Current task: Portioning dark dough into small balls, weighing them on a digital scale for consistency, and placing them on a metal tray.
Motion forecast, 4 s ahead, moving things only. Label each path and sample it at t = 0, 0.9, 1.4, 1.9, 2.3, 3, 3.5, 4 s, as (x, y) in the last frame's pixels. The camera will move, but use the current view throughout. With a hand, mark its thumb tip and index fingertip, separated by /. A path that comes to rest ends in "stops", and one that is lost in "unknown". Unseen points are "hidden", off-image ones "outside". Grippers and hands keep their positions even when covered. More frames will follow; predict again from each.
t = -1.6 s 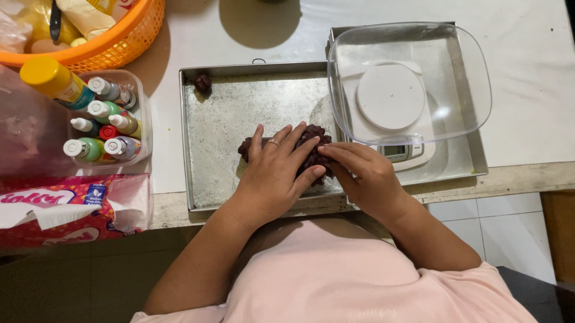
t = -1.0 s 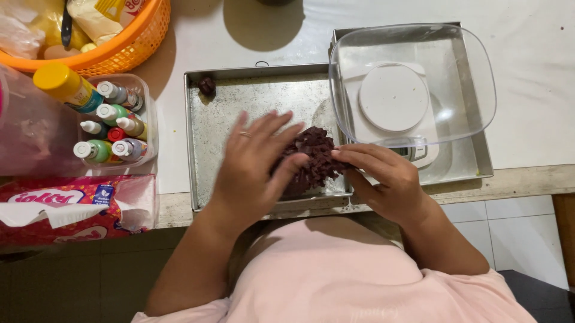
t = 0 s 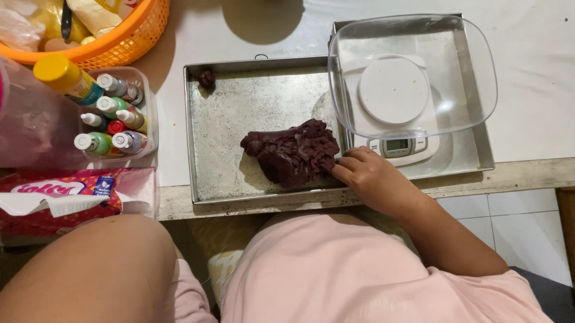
small dark dough ball: (340, 170) hidden hidden hidden (336, 173) (339, 138) (331, 135) (338, 135)
left hand: (63, 88)/(50, 88) (62, 148)/(52, 151) (94, 162)/(84, 165) unknown
right hand: (337, 171)/(332, 167) (356, 169)/(350, 168) (334, 169)/(331, 168) (338, 169)/(337, 168) (349, 183)/(336, 167) (333, 149)/(337, 118) (338, 136)/(333, 132) (336, 139)/(335, 123)

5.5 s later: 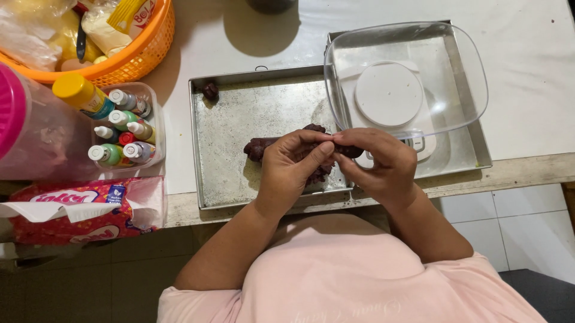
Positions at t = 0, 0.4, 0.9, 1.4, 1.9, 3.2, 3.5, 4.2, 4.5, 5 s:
small dark dough ball: (347, 149) (353, 138) (373, 137) (409, 96) (376, 86) stops
left hand: (330, 145)/(329, 139) (319, 138)/(322, 135) (314, 147)/(318, 142) (315, 155)/(319, 148) (314, 155)/(318, 147) (319, 154)/(320, 147) (328, 162)/(323, 148) (338, 162)/(333, 153) (320, 154)/(321, 147) (319, 152)/(321, 145)
right hand: (332, 152)/(337, 138) (365, 138)/(354, 122) (397, 124)/(381, 125) (419, 90)/(409, 79) (529, 76)/(522, 70) (514, 81)/(510, 77) (441, 108)/(451, 97) (370, 135)/(370, 135) (409, 98)/(402, 88) (464, 82)/(468, 75)

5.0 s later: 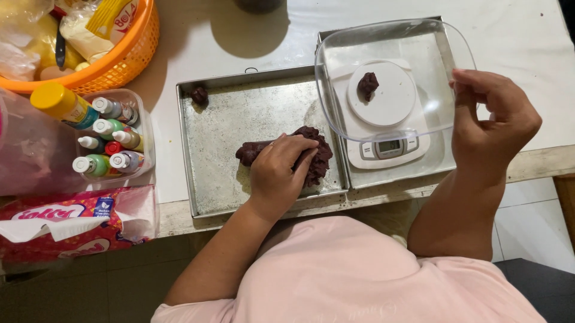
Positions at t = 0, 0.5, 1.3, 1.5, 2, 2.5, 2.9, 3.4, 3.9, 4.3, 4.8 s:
small dark dough ball: (367, 85) (367, 85) (367, 85) (367, 91) (368, 94) (323, 147) (321, 154) (231, 106) (222, 99) (219, 102) (215, 106)
left hand: (312, 152)/(314, 144) (313, 152)/(314, 146) (322, 157)/(318, 149) (320, 159)/(318, 153) (326, 163)/(323, 133) (329, 158)/(324, 131) (318, 150)/(317, 140) (240, 113)/(235, 97) (222, 121)/(231, 100) (228, 114)/(237, 95) (301, 195)/(299, 144)
right hand: (456, 79)/(461, 72) (447, 83)/(449, 77) (391, 91)/(385, 67) (371, 105)/(361, 78) (366, 102)/(366, 77) (329, 151)/(328, 140) (328, 155)/(327, 142) (337, 151)/(329, 140) (334, 164)/(324, 162) (326, 164)/(313, 159) (302, 184)/(293, 155)

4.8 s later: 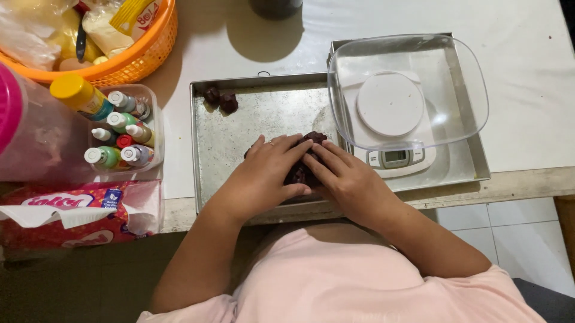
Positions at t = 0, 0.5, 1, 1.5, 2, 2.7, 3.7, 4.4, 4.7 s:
small dark dough ball: hidden hidden hidden (335, 160) (338, 148) (336, 152) (347, 160) (399, 106) (404, 95)
left hand: (309, 192)/(309, 142) (307, 189)/(311, 143) (311, 188)/(312, 150) (311, 189)/(312, 151) (327, 154)/(333, 120) (323, 147)/(323, 141) (335, 162)/(331, 152) (314, 156)/(323, 148) (311, 161)/(316, 152)
right hand: (310, 182)/(303, 152) (320, 167)/(315, 157) (337, 175)/(314, 157) (329, 164)/(324, 150) (340, 166)/(338, 125) (333, 170)/(337, 131) (336, 166)/(338, 150) (399, 114)/(400, 92) (407, 106)/(398, 82)

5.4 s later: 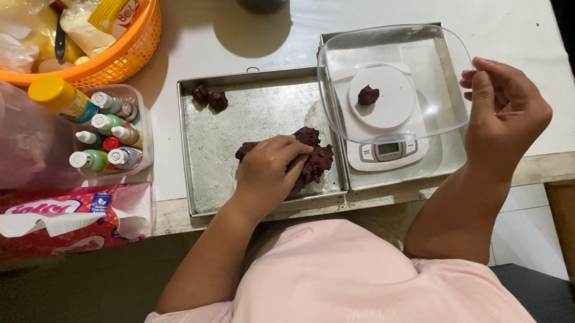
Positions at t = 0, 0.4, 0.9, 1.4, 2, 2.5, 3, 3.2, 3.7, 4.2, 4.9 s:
small dark dough ball: (368, 95) (368, 95) (368, 95) (368, 95) (366, 98) (335, 130) (301, 143) (282, 129) (292, 136) (321, 142) (387, 104)
left hand: (301, 158)/(305, 151) (303, 158)/(307, 151) (303, 159)/(308, 151) (313, 179)/(311, 153) (312, 174)/(316, 160) (331, 156)/(317, 110) (312, 145)/(311, 128) (277, 128)/(280, 109) (295, 143)/(292, 118) (328, 158)/(322, 122) (320, 171)/(316, 147)
right hand: (478, 73)/(481, 61) (461, 77)/(462, 65) (428, 82)/(426, 67) (387, 93)/(378, 76) (375, 109)/(370, 86) (345, 132)/(344, 117) (340, 139)/(336, 140) (328, 140)/(320, 141) (318, 150)/(317, 139) (335, 144)/(338, 135) (461, 67)/(460, 58)

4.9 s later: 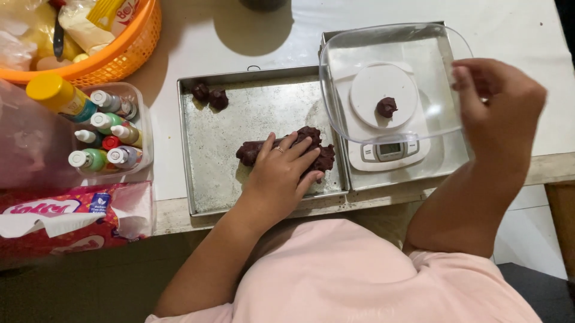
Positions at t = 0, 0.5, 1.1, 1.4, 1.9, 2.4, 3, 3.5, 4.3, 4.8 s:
small dark dough ball: (386, 107) (386, 107) (386, 107) (386, 107) (385, 111) (306, 149) (211, 87) (245, 99) (241, 101) (241, 101)
small dark dough piece: hidden hidden hidden hidden hidden hidden hidden hidden (311, 167) (335, 149)
left hand: (320, 173)/(315, 150) (321, 174)/(316, 150) (321, 174)/(317, 150) (320, 172)/(316, 150) (320, 172)/(318, 152) (324, 166)/(314, 120) (221, 94)/(216, 76) (247, 105)/(255, 90) (282, 133)/(297, 122) (303, 143)/(321, 117)
right hand: (460, 70)/(459, 62) (513, 68)/(513, 63) (481, 76)/(483, 68) (447, 86)/(449, 79) (387, 121)/(376, 109) (316, 165)/(319, 142) (345, 153)/(337, 155) (302, 185)/(292, 162) (304, 170)/(297, 159) (330, 169)/(332, 128)

